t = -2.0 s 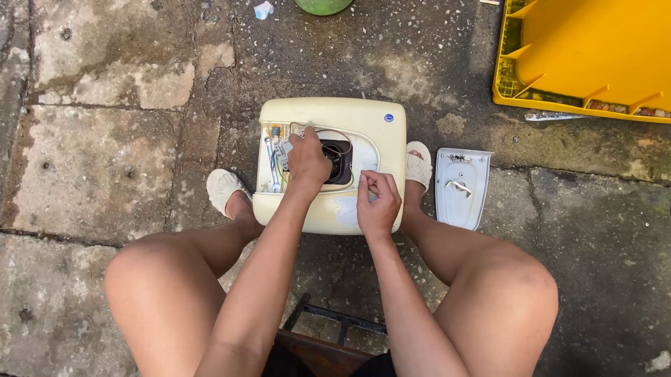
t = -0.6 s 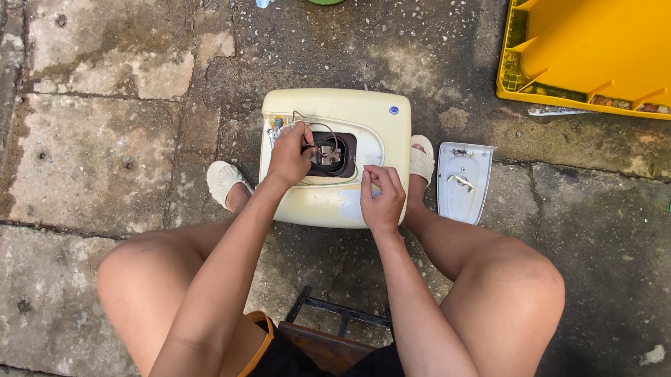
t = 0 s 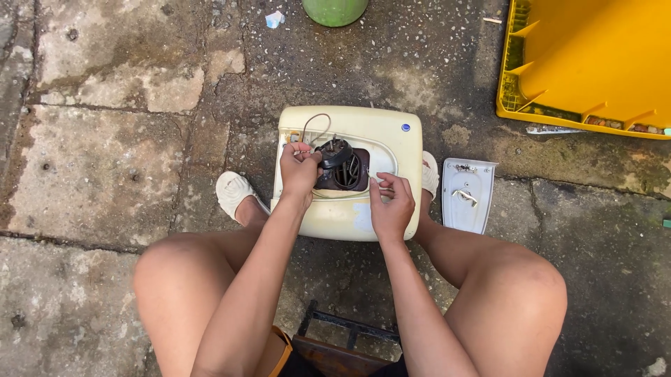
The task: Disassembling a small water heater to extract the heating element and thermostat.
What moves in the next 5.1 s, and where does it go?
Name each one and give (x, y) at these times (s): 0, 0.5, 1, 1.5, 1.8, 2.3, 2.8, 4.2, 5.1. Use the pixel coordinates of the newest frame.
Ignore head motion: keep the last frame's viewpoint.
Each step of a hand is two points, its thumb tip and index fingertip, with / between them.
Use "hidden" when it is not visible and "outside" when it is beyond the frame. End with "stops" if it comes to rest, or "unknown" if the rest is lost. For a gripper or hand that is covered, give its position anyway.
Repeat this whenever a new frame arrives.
heating element with black oval flange: (335, 155) (342, 138) (339, 119) (366, 128) (396, 117) (400, 112) (396, 106) (261, 128) (261, 115)
grey thermostat with capillary tube: (302, 154) (308, 144) (316, 131) (328, 112) (352, 93) (324, 84) (295, 72) (176, 117) (176, 118)
pink and white wires with connectors: (317, 120) (310, 100) (320, 90) (335, 73) (363, 48) (391, 35) (350, 33) (224, 72) (221, 66)
left hand: (317, 154)/(310, 150) (327, 133)/(322, 125) (327, 73)/(320, 68) (325, 137)/(313, 115) (311, 109)/(309, 117) (317, 97)/(320, 116) (283, 78)/(288, 103) (184, 113)/(219, 106) (183, 106)/(235, 102)
right hand: (374, 182)/(379, 176) (340, 157)/(344, 150) (340, 131)/(338, 138) (379, 148)/(387, 152) (403, 132)/(414, 142) (399, 126)/(410, 137) (401, 124)/(408, 127) (284, 148)/(276, 140) (277, 131)/(263, 117)

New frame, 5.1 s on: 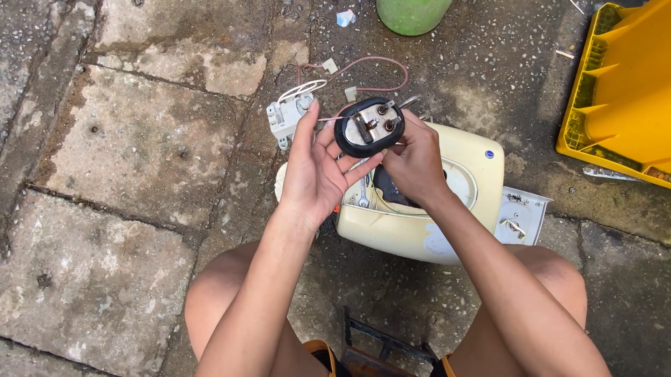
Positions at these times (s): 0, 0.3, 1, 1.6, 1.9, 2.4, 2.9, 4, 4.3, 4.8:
heating element with black oval flange: (371, 126) (368, 123) (304, 95) (340, 88) (422, 93) (466, 80) (466, 82) (460, 80) (453, 84) (443, 97)
grey thermostat with capillary tube: (290, 116) (292, 114) (217, 95) (248, 100) (332, 96) (372, 89) (372, 96) (364, 85) (360, 90) (358, 82)
silver combination wrench: (363, 194) (363, 194) (374, 170) (388, 138) (470, 131) (506, 116) (486, 118) (475, 115) (462, 118) (465, 125)
pink and white wires with connectors: (348, 71) (348, 72) (266, 29) (290, 21) (391, 27) (435, 15) (436, 20) (426, 17) (426, 17) (426, 30)
left hand: (315, 109)/(355, 111) (363, 125)/(367, 122) (283, 96)/(299, 94) (322, 93)/(331, 88) (415, 103)/(418, 94) (460, 105)/(457, 97) (462, 110)/(456, 98) (450, 98)/(449, 88) (441, 91)/(449, 88) (429, 95)/(436, 102)
right hand: (377, 142)/(370, 127) (378, 140)/(369, 122) (358, 170)/(363, 159) (389, 139)/(374, 132) (476, 145)/(449, 139) (518, 124)/(477, 118) (478, 134)/(463, 132) (464, 132)/(452, 145) (453, 133)/(440, 149) (463, 138)/(447, 149)

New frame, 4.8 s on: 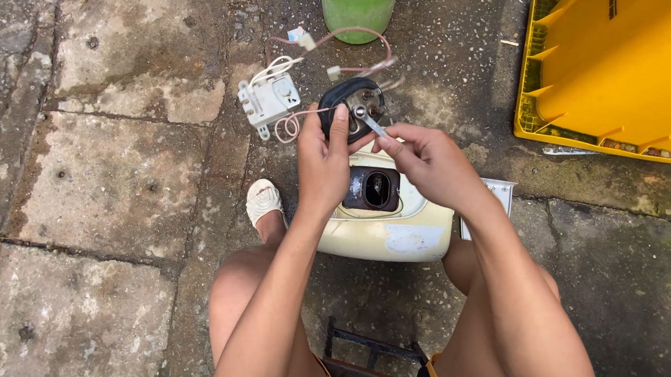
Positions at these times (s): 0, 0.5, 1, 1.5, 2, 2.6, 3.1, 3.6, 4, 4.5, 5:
heating element with black oval flange: (354, 105) (349, 104) (351, 96) (357, 112) (348, 101) (348, 99) (347, 113) (371, 110) (379, 104) stops
grey thermostat with capillary tube: (269, 101) (267, 109) (269, 105) (279, 94) (273, 97) (267, 102) (276, 103) (301, 112) (307, 117) (309, 113) (304, 118)
silver combination wrench: (376, 128) (369, 132) (365, 127) (384, 129) (375, 129) (362, 130) (389, 118) (409, 124) (423, 110) (423, 106) (410, 112)
pink and white wires with connectors: (323, 45) (315, 46) (316, 42) (338, 50) (328, 47) (317, 37) (327, 51) (348, 57) (348, 49) (360, 50) (350, 51)
left hand: (338, 105)/(351, 110) (336, 103)/(346, 106) (341, 104)/(351, 103) (346, 106)/(359, 105) (337, 101)/(348, 102) (336, 106)/(347, 106) (335, 103)/(347, 106) (361, 107)/(374, 118) (361, 115)/(381, 114) (369, 120)/(382, 112) (368, 118)/(383, 112)
right hand: (384, 139)/(372, 152) (377, 147)/(364, 161) (371, 146)/(355, 155) (395, 134)/(382, 133) (383, 146)/(369, 156) (368, 147)/(355, 162) (398, 130)/(391, 135) (375, 137)/(386, 119) (389, 126)/(399, 120) (391, 128)/(396, 125) (383, 130)/(387, 126)

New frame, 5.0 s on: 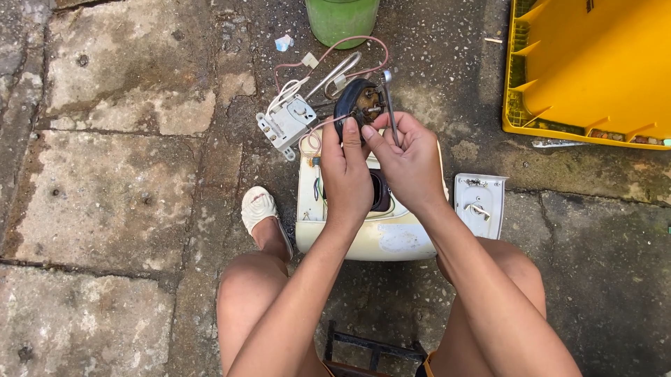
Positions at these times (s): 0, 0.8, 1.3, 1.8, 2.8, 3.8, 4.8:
heating element with black oval flange: (358, 105) (365, 117) (411, 199) (393, 197) (388, 163) (372, 180) (370, 201)
grey thermostat with capillary tube: (286, 124) (318, 139) (401, 142) (503, 169) (539, 158) (462, 141) (367, 111)
silver combination wrench: (391, 113) (401, 108) (429, 96) (538, 132) (670, 131) (575, 98) (602, 106)
pink and white wires with connectors: (327, 57) (345, 89) (387, 107) (468, 148) (578, 98) (448, 88) (431, 91)
left hand: (349, 121)/(365, 114) (359, 126)/(368, 136) (402, 181)/(412, 199) (383, 179)/(395, 187) (362, 138)/(374, 148) (346, 211)/(349, 206) (358, 129)/(343, 105)
right hand: (366, 132)/(370, 127) (375, 134)/(381, 120) (429, 108)/(421, 98) (532, 142)/(527, 139) (646, 138)/(645, 133) (546, 114)/(536, 105) (581, 94)/(552, 138)

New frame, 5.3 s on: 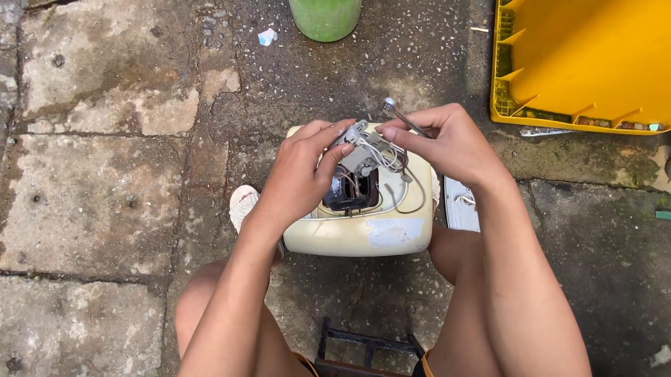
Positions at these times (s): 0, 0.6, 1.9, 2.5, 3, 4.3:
grey thermostat with capillary tube: (359, 152) (354, 151) (345, 169) (341, 169) (333, 174) (345, 159)
silver combination wrench: (410, 121) (389, 116) (372, 127) (378, 130) (402, 120) (416, 121)
pink and white wires with connectors: (398, 173) (398, 179) (390, 191) (389, 194) (386, 192) (397, 162)
left hand: (349, 143)/(357, 120) (356, 136)/(354, 118) (344, 168)/(335, 147) (342, 170)/(335, 149) (332, 174)/(325, 150) (336, 149)/(332, 126)
right hand: (385, 133)/(377, 126) (372, 141)/(367, 132) (359, 151)/(357, 147) (363, 152)/(359, 147) (373, 139)/(373, 131) (388, 147)/(384, 149)

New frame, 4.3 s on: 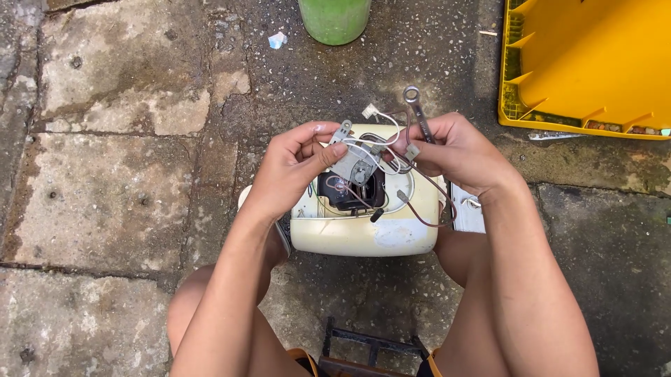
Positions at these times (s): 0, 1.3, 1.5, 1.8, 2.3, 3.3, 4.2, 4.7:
grey thermostat with capillary tube: (352, 159) (355, 182) (350, 171) (346, 167) (352, 153) (355, 183) (351, 141) (326, 120)
silver combination wrench: (423, 123) (384, 148) (395, 135) (398, 130) (416, 124) (428, 105) (394, 131) (410, 133)
pink and white wires with connectors: (404, 162) (397, 180) (393, 181) (392, 177) (390, 169) (410, 175) (374, 139) (385, 143)
left hand: (344, 149)/(340, 127) (351, 178)/(347, 162) (345, 167)/(341, 151) (346, 163)/(342, 138) (353, 157)/(347, 120) (356, 185)/(356, 160) (350, 144)/(344, 129) (305, 113)/(306, 107)
right hand: (395, 147)/(391, 149) (373, 165)/(376, 165) (369, 154)/(372, 152) (367, 150)/(371, 151) (377, 140)/(382, 143) (399, 125)/(404, 125) (369, 144)/(371, 136) (388, 139)/(389, 137)

